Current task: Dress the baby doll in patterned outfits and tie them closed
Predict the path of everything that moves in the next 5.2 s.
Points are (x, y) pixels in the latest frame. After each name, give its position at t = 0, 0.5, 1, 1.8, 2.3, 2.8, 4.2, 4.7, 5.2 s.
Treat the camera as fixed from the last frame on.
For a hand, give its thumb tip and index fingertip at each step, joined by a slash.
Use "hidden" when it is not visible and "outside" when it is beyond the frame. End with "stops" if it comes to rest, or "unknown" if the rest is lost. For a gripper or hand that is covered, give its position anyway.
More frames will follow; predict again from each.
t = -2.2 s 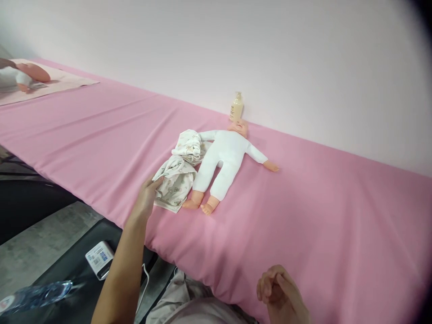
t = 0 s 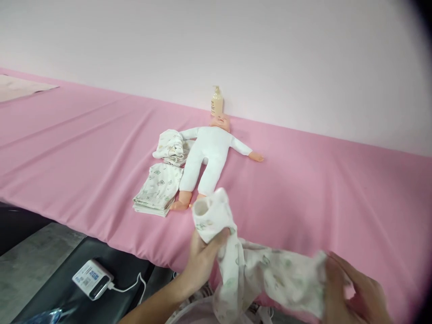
white patterned baby shirt: (253, 265) (276, 258) (278, 258) (259, 289) hidden (262, 263) (274, 217) (309, 189) (265, 185)
left hand: (225, 232)/(228, 230) (269, 276)/(267, 243) (267, 276)/(281, 268) (252, 296)/(232, 311) unknown

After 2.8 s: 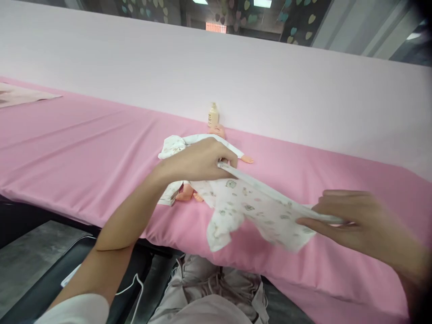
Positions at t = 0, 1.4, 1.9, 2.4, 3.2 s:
white patterned baby shirt: (253, 205) (260, 176) (282, 163) (255, 167) (295, 168)
left hand: (235, 176)/(225, 178) (251, 139)/(233, 146) (220, 128)/(219, 131) (225, 130)/(231, 128) (274, 138)/(271, 148)

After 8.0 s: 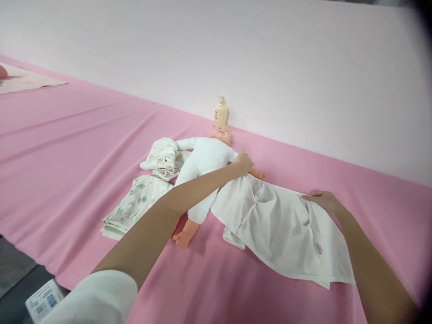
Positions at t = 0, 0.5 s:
left hand: (245, 169)/(245, 170) (230, 157)/(227, 144)
right hand: (303, 197)/(306, 199) (307, 183)/(307, 184)

